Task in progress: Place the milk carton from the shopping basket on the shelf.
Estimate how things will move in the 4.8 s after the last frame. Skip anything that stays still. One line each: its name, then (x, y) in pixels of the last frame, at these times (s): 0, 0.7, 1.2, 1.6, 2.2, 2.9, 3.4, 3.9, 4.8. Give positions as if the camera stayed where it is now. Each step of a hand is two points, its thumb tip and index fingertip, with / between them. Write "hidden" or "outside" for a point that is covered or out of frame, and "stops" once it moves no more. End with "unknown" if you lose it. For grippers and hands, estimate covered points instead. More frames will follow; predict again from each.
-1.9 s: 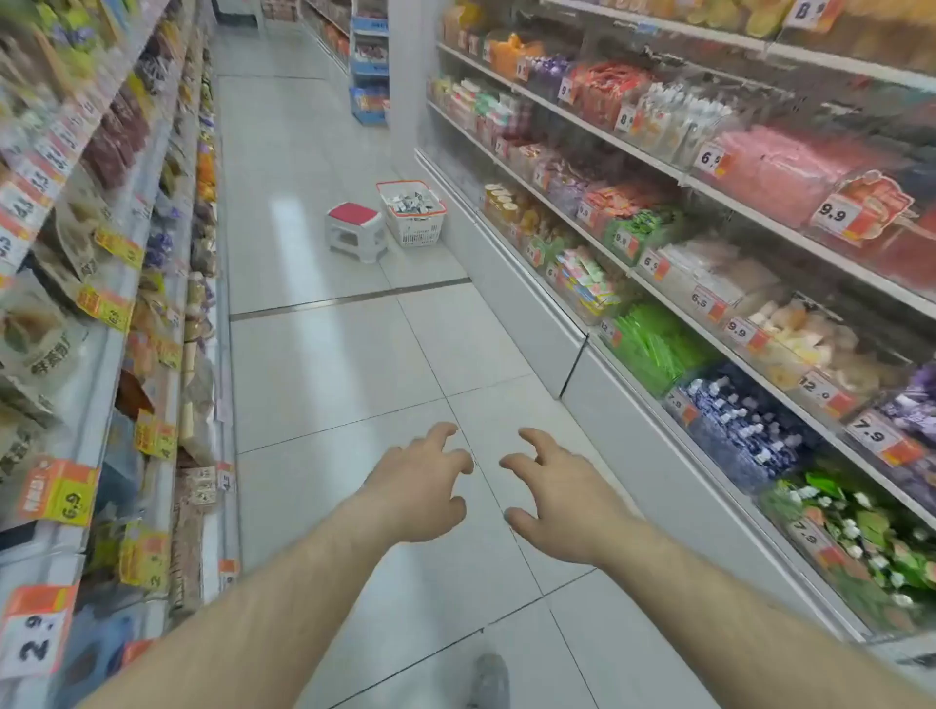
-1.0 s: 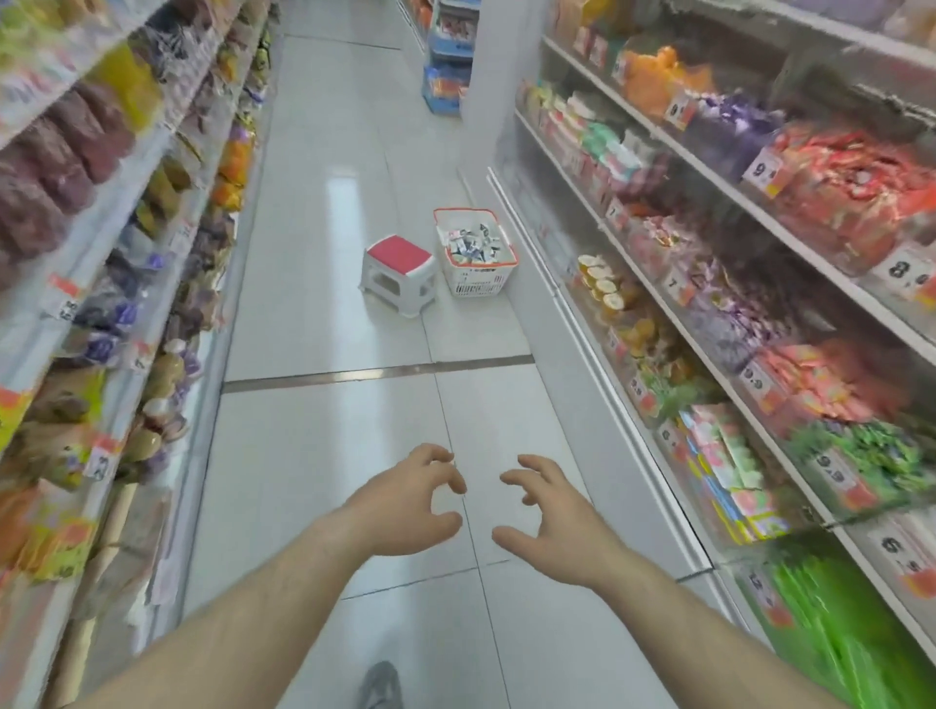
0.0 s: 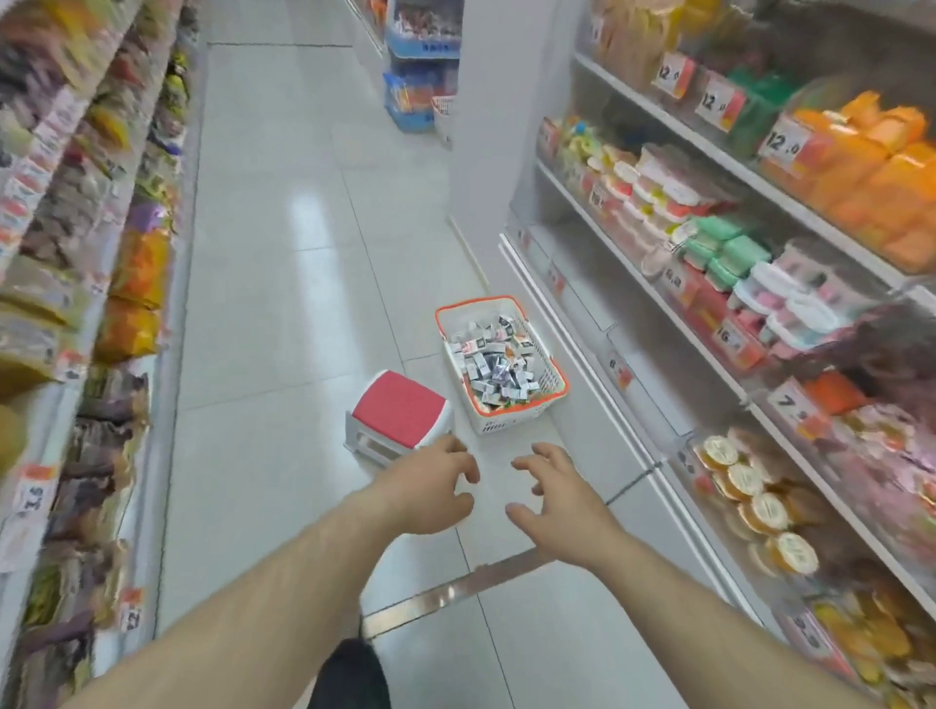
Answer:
clear plastic shelf bin: (538, 263) (538, 263) (538, 263) (538, 263) (564, 241) (561, 239) (553, 240) (546, 236) (546, 236)
clear plastic shelf bin: (582, 314) (582, 314) (582, 314) (582, 314) (604, 290) (590, 287) (580, 286) stops
clear plastic shelf bin: (658, 387) (658, 387) (658, 387) (658, 387) (658, 387) (658, 387) (658, 387) (676, 392) (691, 412)
left hand: (472, 491)/(479, 473) (508, 259)/(517, 260) (537, 240)/(544, 243) (539, 254)/(544, 251) (546, 256)/(544, 259) (540, 257)/(538, 258) (531, 261)/(530, 262) (557, 313)/(578, 296) (565, 326)/(582, 318)
right hand: (508, 505)/(513, 462) (530, 279)/(540, 270) (550, 247)/(562, 245) (541, 263)/(551, 262) (565, 294)/(568, 298) (561, 287)/(560, 291) (545, 290)/(554, 292) (609, 348)/(627, 350) (614, 378)/(630, 380)

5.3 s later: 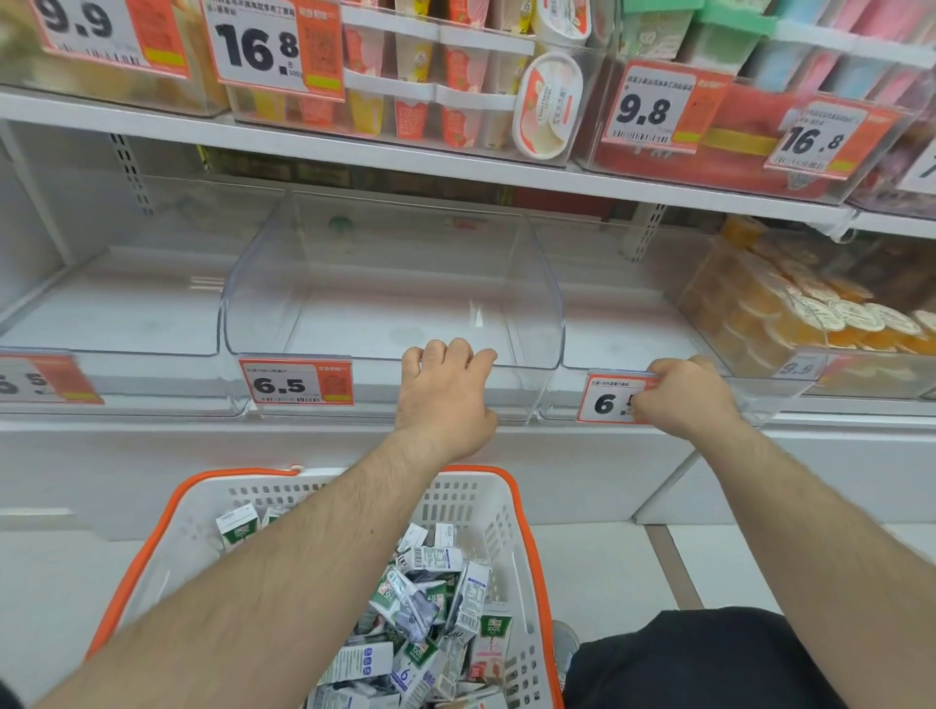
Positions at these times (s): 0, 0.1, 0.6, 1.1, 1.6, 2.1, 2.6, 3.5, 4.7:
purple and white drink carton: hidden hidden hidden (393, 602) (384, 594) (397, 507) (459, 436) (643, 283) (592, 385)
pink and white drink carton: hidden hidden hidden hidden hidden (298, 493) (353, 520) (501, 454) (490, 436)
left hand: (482, 396)/(489, 342) (482, 398)/(489, 342) (470, 404)/(479, 334) (310, 551)/(318, 530) (309, 657)/(312, 631) (306, 460)/(311, 449) (406, 460)/(451, 430) (528, 388)/(506, 318) (489, 354)/(493, 343)
right hand: (650, 402)/(641, 393) (649, 402)/(640, 393) (612, 407)/(624, 355) (418, 562)/(428, 558) (391, 623)/(403, 567) (396, 541)/(379, 475) (489, 474)/(436, 414) (655, 256)/(668, 234) (579, 308)/(582, 316)

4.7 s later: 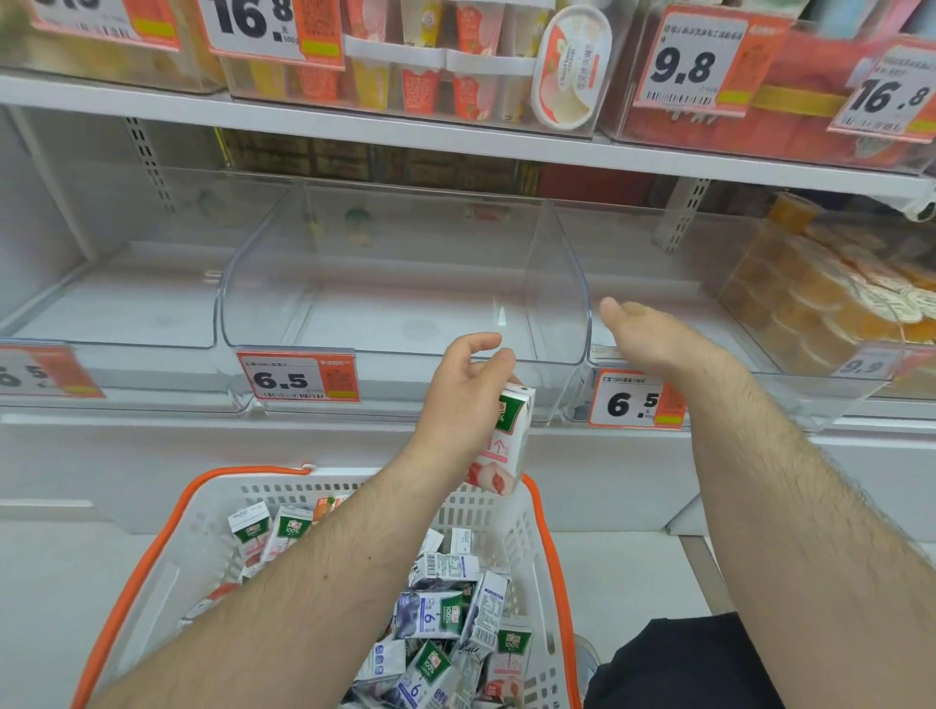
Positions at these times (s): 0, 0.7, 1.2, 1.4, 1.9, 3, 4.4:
pink and white drink carton: (502, 439) (411, 416) (172, 304) (32, 252) outside outside outside
left hand: (504, 347)/(509, 335) (342, 300)/(391, 303) (16, 262)/(9, 254) outside outside outside (292, 602)/(294, 555)
right hand: (607, 297)/(610, 307) (389, 411)/(394, 373) (177, 306)/(183, 275) (22, 258)/(38, 216) outside outside (438, 561)/(430, 541)

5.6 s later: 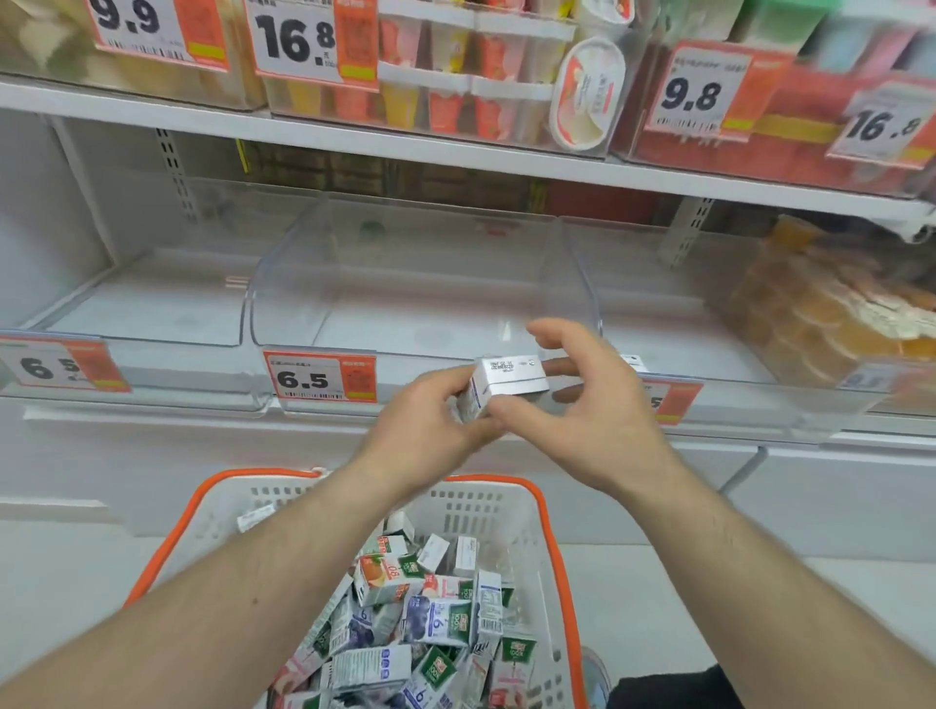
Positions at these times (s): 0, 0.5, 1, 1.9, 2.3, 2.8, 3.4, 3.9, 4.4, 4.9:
purple and white drink carton: (503, 386) (716, 307) (662, 375) stops
pink and white drink carton: (465, 406) (518, 420) (566, 433) (508, 441) (375, 412) (94, 256) (21, 336) (23, 340) (17, 338) (6, 337)
orange and white 6.5 price tag: (61, 364) (61, 364) (61, 364) (61, 364) (61, 364) (61, 364) (62, 361) (24, 362) outside outside
left hand: (508, 418)/(517, 386) (590, 398)/(567, 328) (580, 398)/(565, 341) (470, 342)/(503, 353) (302, 302)/(348, 322) outside (42, 316)/(15, 356) outside outside (142, 376)/(115, 356)
right hand: (492, 404)/(518, 321) (726, 282)/(749, 261) (656, 361)/(656, 371) (551, 359)/(540, 370) (371, 405)/(374, 348) (72, 246)/(67, 228) (32, 328)/(28, 319) (6, 270)/(24, 329) outside/(21, 334) (88, 358)/(114, 356)

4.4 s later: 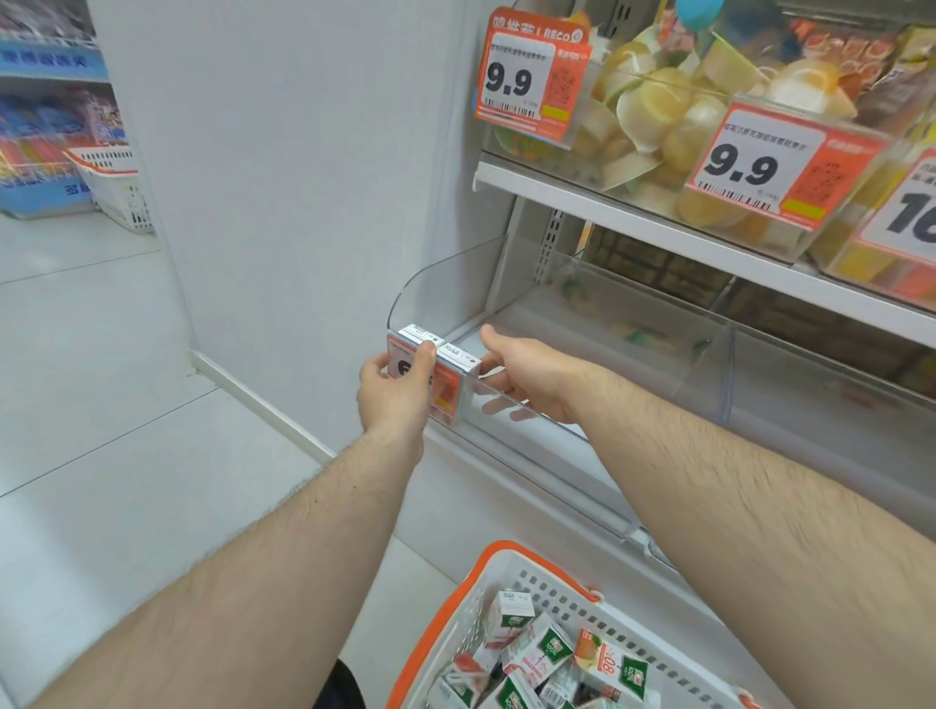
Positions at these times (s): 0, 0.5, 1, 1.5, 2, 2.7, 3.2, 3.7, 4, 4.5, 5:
pink and white drink carton: hidden hidden outside (530, 704) (710, 690) outside outside outside outside outside outside
left hand: (425, 337)/(393, 353) (612, 498)/(594, 466) (574, 677)/(581, 634) outside/(543, 686) (686, 614)/(690, 611) outside outside outside outside outside outside
right hand: (480, 327)/(469, 378) (596, 472)/(583, 461) (660, 673)/(659, 695) outside outside outside outside outside outside outside outside

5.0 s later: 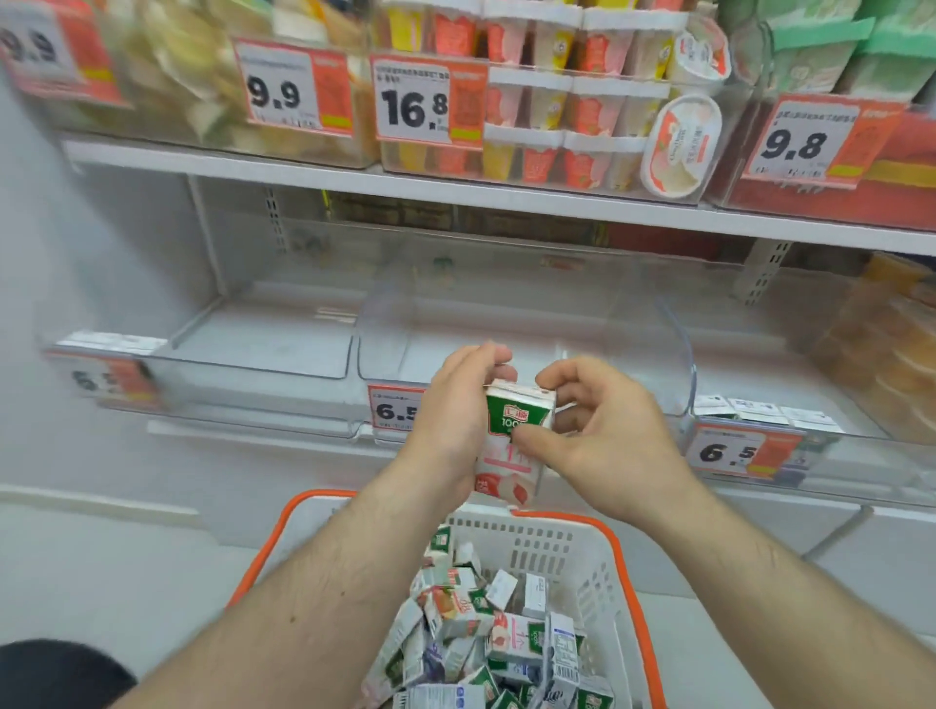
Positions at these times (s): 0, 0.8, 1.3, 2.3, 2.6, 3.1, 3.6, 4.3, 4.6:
pink and white drink carton: (513, 443) (204, 358) (177, 379) (184, 380) (184, 380) (184, 380) (184, 380) (184, 380) hidden
purple and white drink carton: hidden hidden hidden (544, 653) (551, 663) (552, 577) (577, 511) (614, 474) (700, 454)
pink and white drink carton: hidden hidden hidden (376, 638) (400, 618) (438, 556) (492, 556) (558, 477) (635, 463)
left hand: (497, 353)/(514, 359) (127, 373)/(154, 355) (144, 379)/(163, 366) (384, 596)/(380, 588) (405, 639)/(390, 587) (457, 554)/(456, 505) (555, 532)/(559, 486) (599, 480)/(602, 428) (662, 469)/(675, 430)
right hand: (514, 434)/(535, 389) (207, 349)/(205, 336) (191, 351)/(195, 362) (485, 558)/(481, 576) (528, 654)/(557, 618) (568, 604)/(548, 576) (585, 504)/(524, 513) (664, 451)/(645, 430) (641, 450)/(657, 395)

